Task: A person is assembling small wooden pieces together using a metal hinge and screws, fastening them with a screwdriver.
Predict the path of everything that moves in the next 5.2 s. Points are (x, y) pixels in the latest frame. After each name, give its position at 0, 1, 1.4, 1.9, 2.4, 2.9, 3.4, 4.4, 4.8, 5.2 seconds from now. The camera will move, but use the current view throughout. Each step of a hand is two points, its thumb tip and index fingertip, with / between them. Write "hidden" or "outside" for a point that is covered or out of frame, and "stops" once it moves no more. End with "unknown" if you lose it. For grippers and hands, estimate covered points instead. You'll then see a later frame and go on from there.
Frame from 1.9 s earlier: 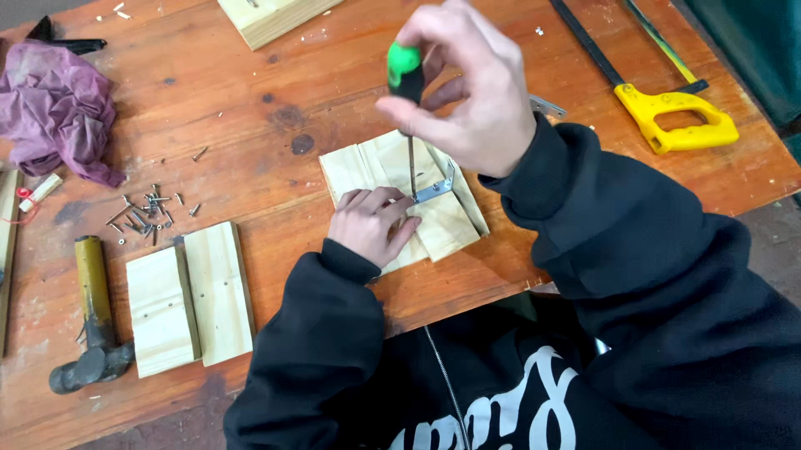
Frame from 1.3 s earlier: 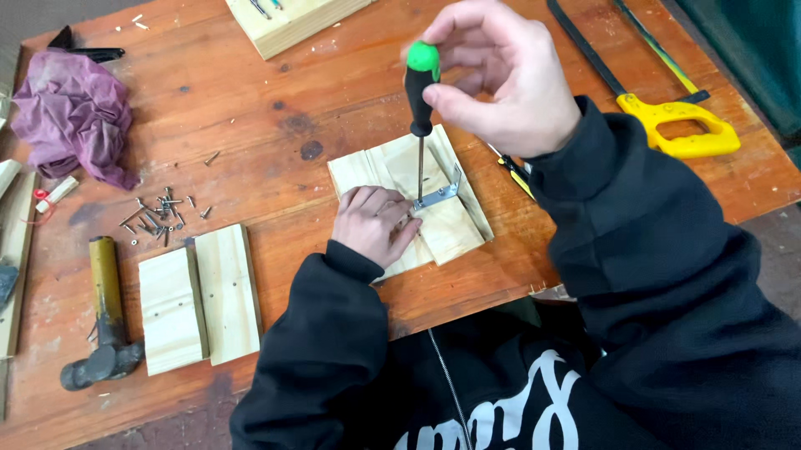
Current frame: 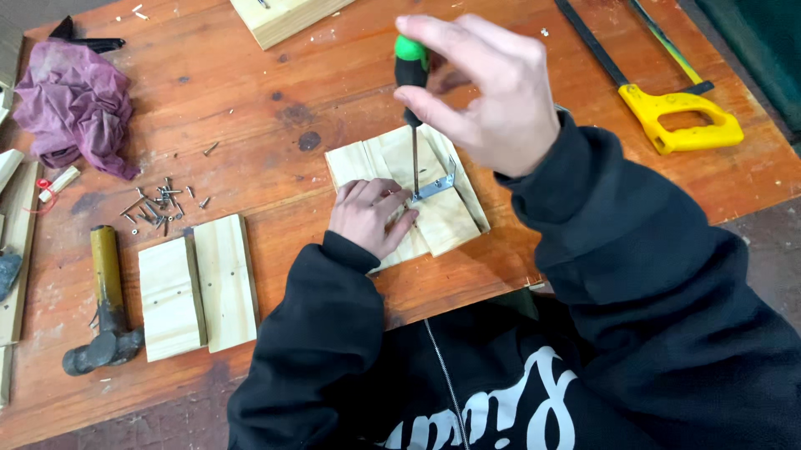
green and black screwdriver: (412, 98) (435, 104) (440, 103) (522, 158) (510, 187) stops
small wooden plank with bracket: (433, 200) (433, 200) (433, 200) (433, 200) (433, 200) (433, 200) (429, 190) (389, 220) (387, 225) (426, 136)
metal L-bracket: (443, 184) (443, 184) (443, 184) (443, 184) (443, 184) (443, 184) (440, 179) (424, 208) (425, 221) (456, 156)
left hand: (415, 209)/(410, 194) (414, 211)/(409, 196) (414, 211)/(410, 197) (407, 206)/(393, 189) (404, 205)/(390, 192) (404, 203)/(390, 191) (409, 202)/(397, 195) (380, 178)/(383, 172) (372, 177)/(376, 189) (394, 198)/(361, 164)
right hand: (398, 90)/(406, 25) (418, 80)/(436, 47) (417, 97)/(445, 53) (525, 171)/(558, 179) (514, 217)/(518, 206) (440, 249)/(465, 217) (429, 241)/(455, 219) (401, 200)/(378, 158) (400, 217)/(378, 172) (453, 136)/(450, 100)

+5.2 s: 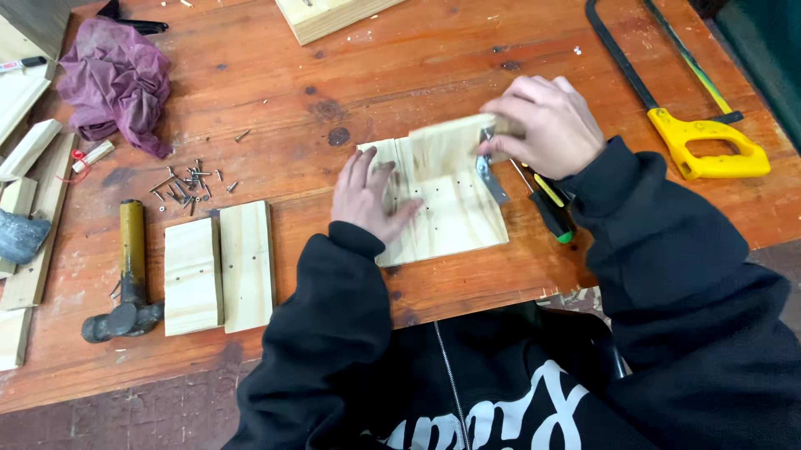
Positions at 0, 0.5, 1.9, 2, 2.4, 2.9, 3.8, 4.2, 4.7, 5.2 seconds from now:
small wooden plank with bracket: (461, 141) (442, 118) (426, 129) (424, 138) (420, 143) (418, 144) (419, 148) (420, 148) (427, 143) (427, 143)
metal L-bracket: (484, 164) (455, 146) (429, 154) (429, 163) stops
square wooden base board: (433, 200) (437, 204) (439, 216) stops
left hand: (420, 200)/(390, 164) (430, 219)/(397, 174) (422, 236)/(402, 182) (421, 242)/(404, 186) (422, 240)/(423, 190) (422, 234)/(422, 192) (423, 234)/(426, 193) (428, 234)/(427, 193) (431, 235)/(428, 194) (434, 242)/(434, 197)
right hand: (485, 144)/(486, 108) (457, 131)/(479, 99) (446, 121)/(436, 105) (442, 133)/(430, 116) (429, 151)/(428, 123) (427, 152)/(432, 126) (427, 156)/(433, 130) (431, 156)/(431, 127) (526, 132)/(536, 101) (563, 177)/(568, 168)

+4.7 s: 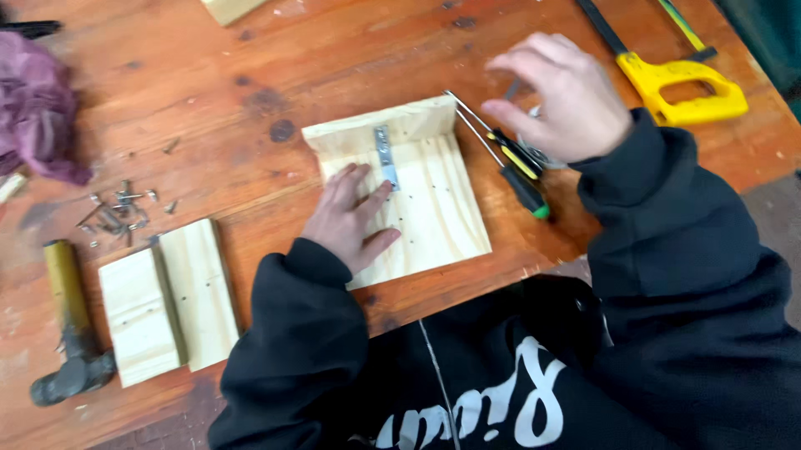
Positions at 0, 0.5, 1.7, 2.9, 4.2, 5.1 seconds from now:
green and black screwdriver: (512, 177) (512, 177) (512, 177) (506, 173) (445, 71) (398, 115)
left hand: (397, 229)/(388, 184) (402, 235)/(395, 186) (402, 231)/(387, 179) (398, 219)/(382, 181) (384, 181)/(385, 178) (385, 184)/(385, 181)
right hand: (484, 104)/(491, 66) (532, 142)/(537, 132) (398, 176)/(394, 173) (494, 192)/(506, 177) (455, 53)/outside (402, 105)/(375, 52)

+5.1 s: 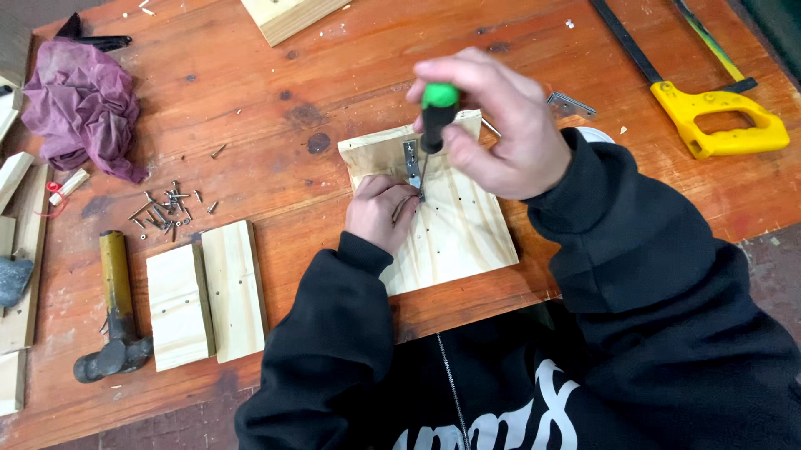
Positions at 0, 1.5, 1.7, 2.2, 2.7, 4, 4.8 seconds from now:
left hand: (415, 197)/(415, 195) (415, 212)/(411, 197) (416, 209)/(411, 193) (416, 209)/(410, 193) (415, 211)/(411, 198) (410, 223)/(416, 201) (425, 232)/(417, 204)
right hand: (442, 123)/(421, 75) (394, 121)/(434, 84) (425, 124)/(436, 80) (403, 111)/(436, 82) (430, 137)/(425, 80) (402, 125)/(429, 90) (415, 122)/(443, 69)

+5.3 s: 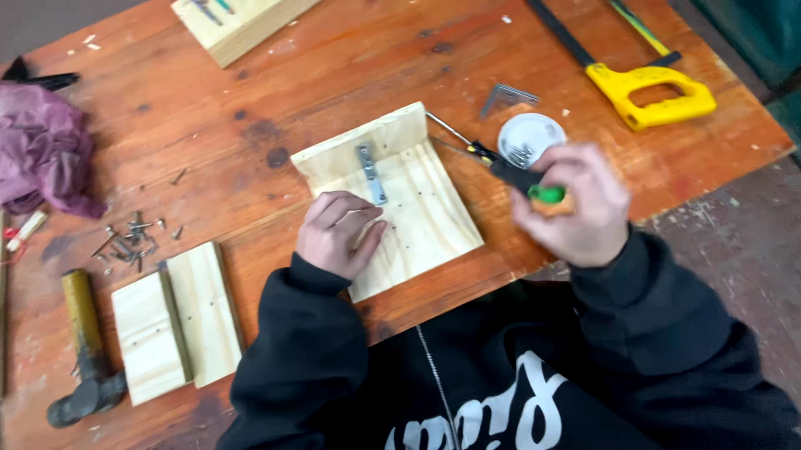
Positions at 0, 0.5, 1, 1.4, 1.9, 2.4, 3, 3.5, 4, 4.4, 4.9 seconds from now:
green and black screwdriver: (503, 170) (493, 197) (453, 147) (453, 147) (453, 147) (453, 147) (453, 147) (453, 147) (453, 147) (483, 190) (541, 139)
left hand: (382, 223)/(381, 215) (393, 229)/(390, 220) (396, 220)/(389, 204) (393, 224)/(381, 197) (389, 224)/(380, 198) (387, 226)/(379, 198) (387, 226)/(380, 198) (388, 227)/(380, 198) (389, 226)/(380, 199) (400, 226)/(373, 184) (393, 222)/(369, 182)
right hand: (505, 190)/(547, 187) (494, 220)/(516, 218) (508, 147)/(508, 143) (510, 133)/(510, 128) (378, 171)/(375, 172) (377, 174)/(371, 174) (376, 170)/(364, 172) (376, 176)/(370, 168) (371, 176)/(377, 166) (488, 221)/(494, 185) (560, 136)/(592, 104)

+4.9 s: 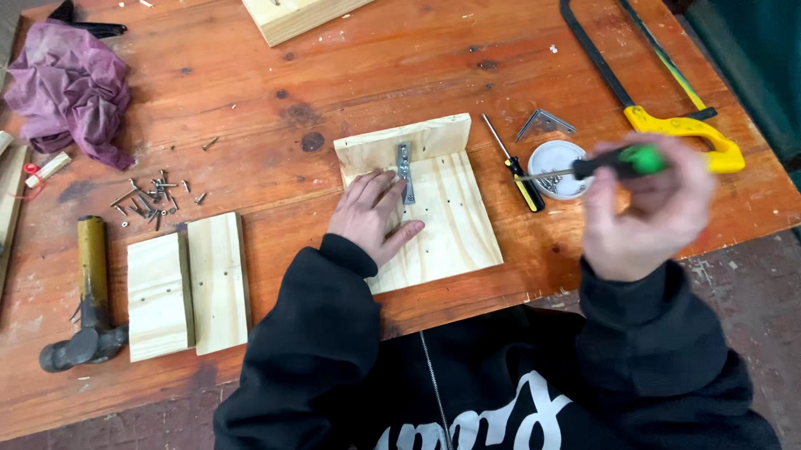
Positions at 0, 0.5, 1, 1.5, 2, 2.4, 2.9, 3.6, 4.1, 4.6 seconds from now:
green and black screwdriver: (591, 166) (442, 69) (430, 66) (411, 76) (406, 82) (403, 74) (408, 72) (408, 78) (394, 86) (401, 80)
right hand: (611, 166)/(654, 140) (442, 55)/outside (428, 51)/(436, 3) (424, 67)/(418, 19) (390, 76)/(409, 20) (380, 74)/(407, 24) (399, 75)/(406, 20) (385, 73)/(409, 23) (384, 90)/(383, 35) (395, 78)/(403, 20)

